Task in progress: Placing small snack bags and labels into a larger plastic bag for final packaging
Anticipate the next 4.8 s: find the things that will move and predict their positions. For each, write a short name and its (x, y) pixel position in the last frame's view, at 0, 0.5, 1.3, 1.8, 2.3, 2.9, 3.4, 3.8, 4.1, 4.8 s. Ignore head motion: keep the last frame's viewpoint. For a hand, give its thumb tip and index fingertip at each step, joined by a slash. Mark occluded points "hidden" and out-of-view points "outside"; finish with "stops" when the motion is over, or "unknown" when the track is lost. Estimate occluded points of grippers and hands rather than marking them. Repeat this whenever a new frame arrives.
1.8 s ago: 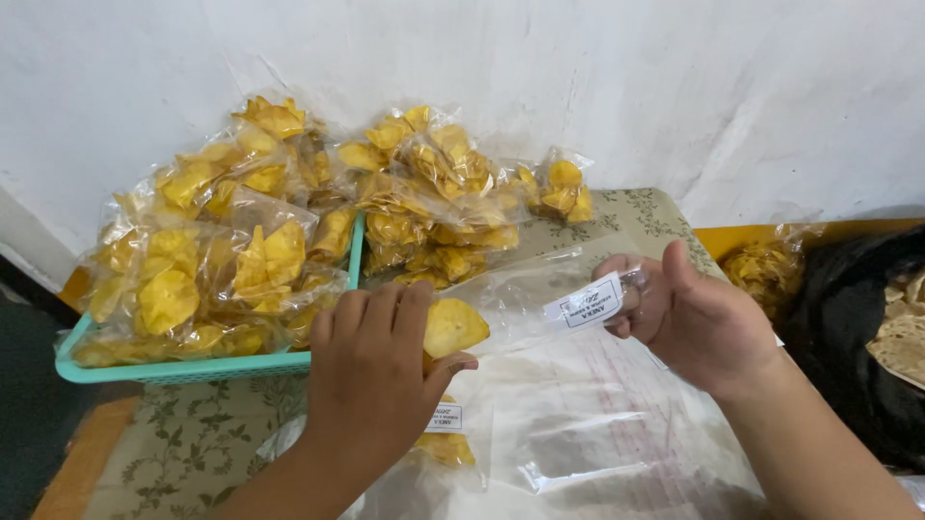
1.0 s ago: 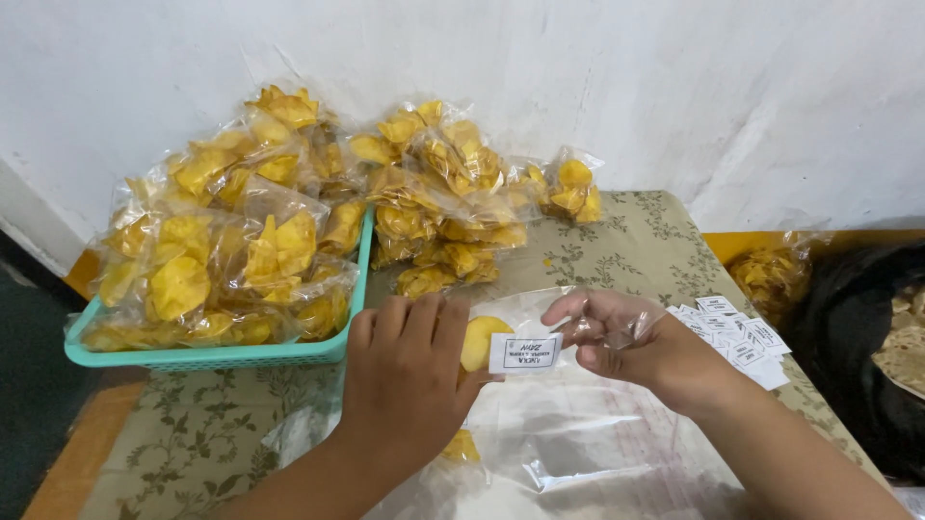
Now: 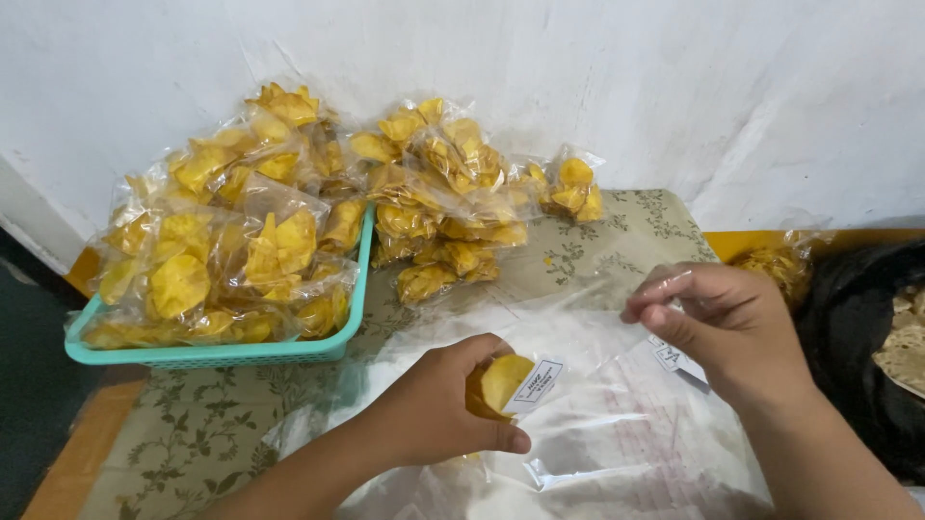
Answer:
small clear bag of yellow chips: (502, 384) (509, 394) (497, 390) (485, 373) (514, 414) (536, 405) (729, 348) (689, 336) (653, 278) (686, 365)
white printed paper label: (536, 384) (549, 394) (534, 379) (514, 367) (555, 403) (589, 392) (762, 329) (722, 321) (684, 279) (706, 332)
large clear plastic bag: (578, 423) (578, 423) (578, 423) (578, 423) (578, 423) (578, 423) (580, 419) (573, 405) (570, 397) (565, 395)
left hand: (529, 445)/(514, 375) (537, 406)/(533, 370) (522, 385)/(515, 357) (482, 337)/(499, 347) (525, 393)/(507, 347) (535, 422)/(538, 343) (535, 435)/(528, 397) (495, 362)/(491, 361) (483, 336)/(478, 347) (486, 350)/(473, 327)
right hand: (637, 319)/(633, 309) (664, 319)/(672, 294) (583, 347)/(583, 354) (609, 342)/(623, 346) (549, 405)/(531, 390) (578, 383)/(541, 341) (747, 319)/(721, 317) (711, 311)/(684, 308) (685, 265)/(659, 251) (679, 326)/(659, 329)

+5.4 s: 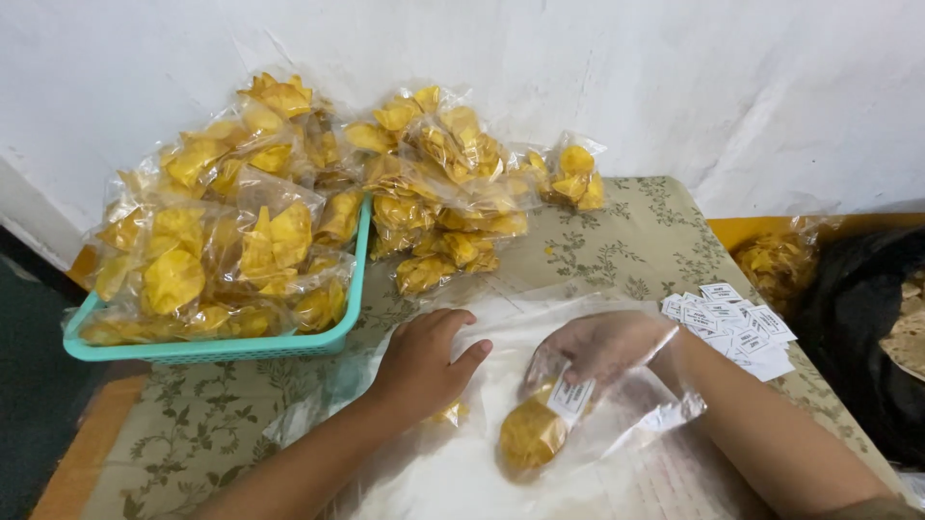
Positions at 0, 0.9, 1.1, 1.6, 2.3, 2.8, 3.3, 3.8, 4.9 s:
small clear bag of yellow chips: (539, 423) (481, 375) (479, 382) (389, 382) (387, 396) stops
small clear bag of yellow chips: (575, 160) (575, 160) (575, 160) (575, 160) (575, 160) (575, 160) (575, 160) (575, 160) (591, 186)
labelled clear bag of yellow chips: (448, 415) (417, 321) (404, 337) stops
white printed paper label: (571, 394) (492, 384) (490, 383) (484, 391) (473, 403) stops
white printed paper label: hidden hidden hidden hidden hidden hidden hidden (643, 258) (567, 256)
left hand: (482, 346)/(474, 321) (501, 403)/(493, 319) (507, 402)/(499, 322) (505, 409)/(493, 328) (502, 411)/(486, 325) (499, 416)/(479, 327) (504, 418)/(481, 328) (506, 419)/(482, 327) (501, 427)/(482, 344)
right hand: (572, 385)/(540, 383) (509, 370)/(489, 362) (510, 388)/(505, 363) (514, 422)/(499, 408) (681, 300)/(663, 283) (673, 322)/(678, 298) (672, 290)/(674, 293) (622, 243)/(611, 221) (644, 194)/(622, 196)

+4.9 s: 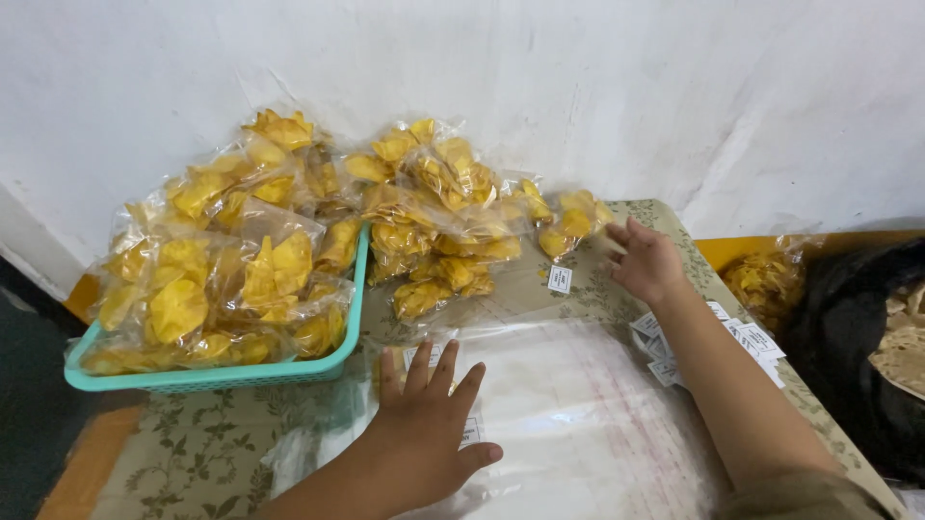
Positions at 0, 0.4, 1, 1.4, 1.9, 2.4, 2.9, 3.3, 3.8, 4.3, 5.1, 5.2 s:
small clear bag of yellow chips: (581, 212) (635, 184) (449, 345) (475, 372) (509, 391) (511, 379) (485, 345) (479, 342) (477, 347) (472, 341) (503, 397) (498, 390)
white printed paper label: (559, 279) (559, 279) (559, 284) (561, 265) (696, 309) (693, 257) (663, 299) (594, 313) (546, 346) (519, 339) (516, 395) (519, 392)
left hand: (499, 450)/(479, 367) (513, 420)/(498, 357) (458, 349)/(465, 324) (490, 382)/(499, 353) (527, 428)/(530, 384) (515, 411)/(510, 366) (481, 376)/(447, 302) (473, 375)/(434, 307) (449, 367)/(442, 325) (438, 357)/(443, 326) (523, 428)/(497, 377) (524, 424)/(486, 390)
right hand: (632, 219)/(611, 220) (700, 182)/(642, 183) (551, 264)/(549, 277) (571, 276)/(574, 275) (656, 330)/(657, 321) (661, 279)/(664, 253) (680, 291)/(658, 257) (618, 297)/(623, 293) (581, 353)/(569, 322) (556, 343)/(548, 319) (572, 375)/(545, 355) (591, 360)/(583, 346)

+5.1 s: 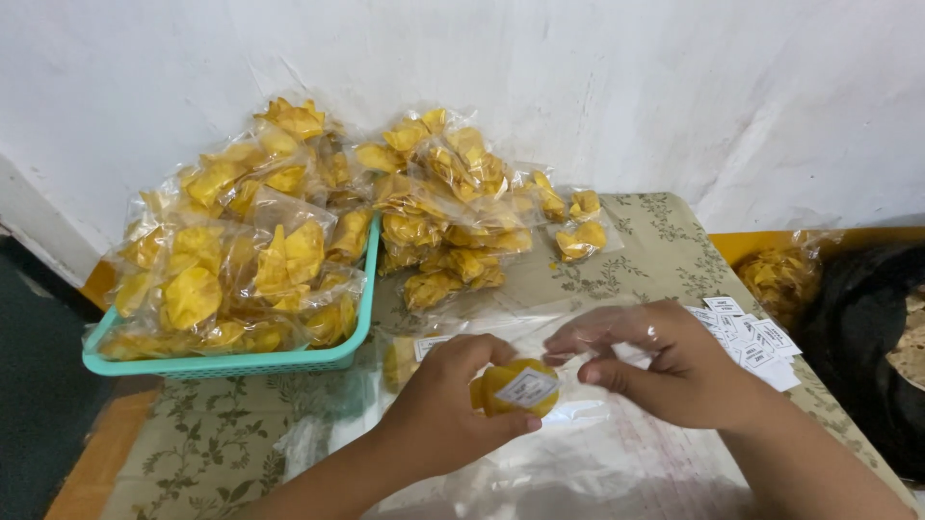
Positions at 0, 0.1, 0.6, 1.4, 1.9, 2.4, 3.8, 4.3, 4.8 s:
small clear bag of yellow chips: (515, 389) (510, 381) (506, 373) (514, 411) (566, 415) (722, 274) (557, 395) (522, 431) (511, 434)
white printed paper label: (526, 387) (528, 384) (539, 369) (550, 390) (606, 404) (759, 283) (597, 382) (567, 438) (542, 443)
left hand: (532, 420)/(506, 369) (534, 417)/(496, 381) (520, 375)/(516, 313) (526, 392)/(527, 334) (537, 418)/(507, 321) (524, 428)/(499, 418) (520, 406)/(517, 403) (494, 425)/(487, 367) (447, 455)/(429, 368)
right hand: (584, 368)/(557, 347) (604, 353)/(596, 339) (586, 400)/(582, 344) (552, 348)/(522, 294) (593, 374)/(573, 367) (764, 252)/(777, 242) (596, 371)/(574, 368) (554, 430)/(556, 417) (551, 445)/(542, 435)

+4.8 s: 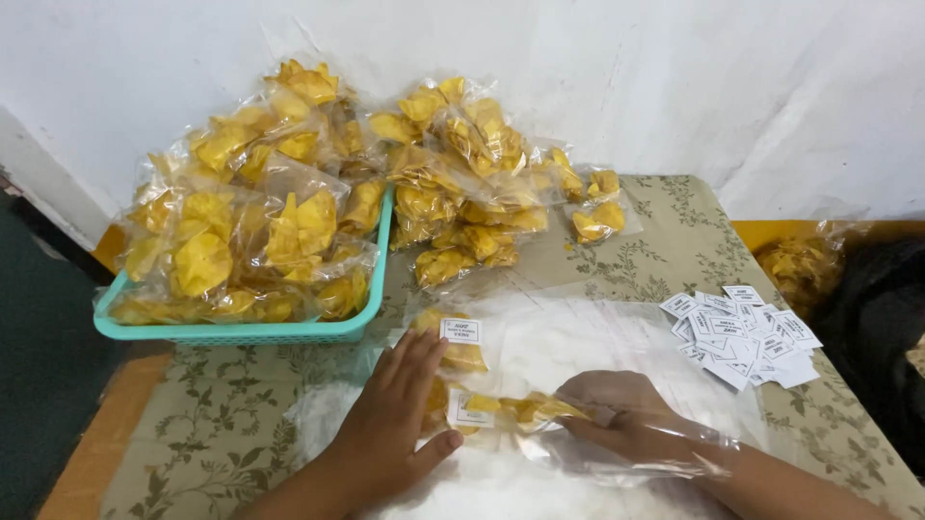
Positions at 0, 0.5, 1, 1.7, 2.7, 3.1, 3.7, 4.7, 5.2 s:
small clear bag of yellow chips: (526, 413) (517, 434) (505, 436) (510, 466) (510, 452) (508, 450) (506, 437) (494, 440) (491, 439)
white printed paper label: (556, 423) (558, 452) (545, 452) (554, 484) (545, 467) (533, 471) (535, 455) (510, 456) (490, 456)
left hand: (462, 431)/(446, 344) (472, 438)/(457, 349) (485, 455)/(473, 360) (491, 477)/(489, 375) (494, 480)/(475, 396) (493, 474)/(479, 385) (495, 478)/(474, 375) stops
right hand: (566, 425)/(557, 415) (548, 440)/(565, 428) (549, 443)/(542, 432) (542, 464)/(499, 443) (544, 438)/(533, 436) (553, 461)/(529, 434) (555, 447)/(518, 385) (530, 456)/(523, 421) (538, 467)/(505, 458)

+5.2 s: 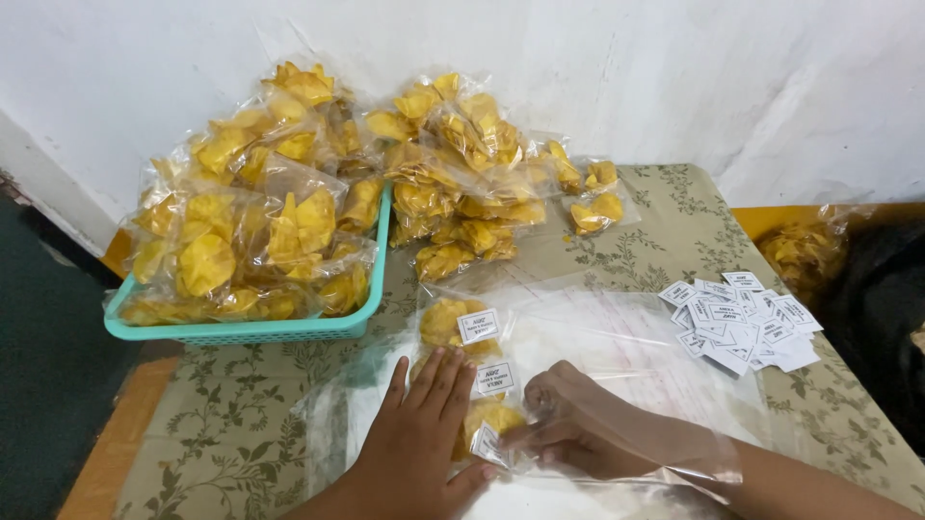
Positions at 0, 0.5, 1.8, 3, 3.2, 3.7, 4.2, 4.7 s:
small clear bag of yellow chips: (480, 381) (480, 381) (511, 473) hidden hidden hidden hidden hidden
small clear bag of yellow chips: (597, 211) (597, 211) (597, 211) (632, 226) (667, 343) (613, 385) (592, 403) (545, 367)
labelled clear bag of yellow chips: (458, 326) (458, 326) (443, 394) (439, 387) stops
white printed paper label: (493, 380) (493, 380) (518, 498) hidden hidden hidden hidden hidden
large clear plastic bag: (581, 383) (585, 386) (598, 435) (660, 427) stops
left hand: (496, 470)/(474, 365) (489, 442)/(474, 364) (497, 489)/(501, 388) (579, 361)/(555, 281) (616, 377)/(561, 312) (581, 388)/(564, 302) (564, 394)/(531, 241) (554, 342)/(551, 353)
right hand: (537, 456)/(506, 447) (546, 444)/(533, 417) (729, 370)/(667, 358) (710, 187)/(713, 183) (715, 243)/(722, 244) (755, 399)/(679, 367) (659, 301)/(638, 234) (712, 235)/(720, 215)

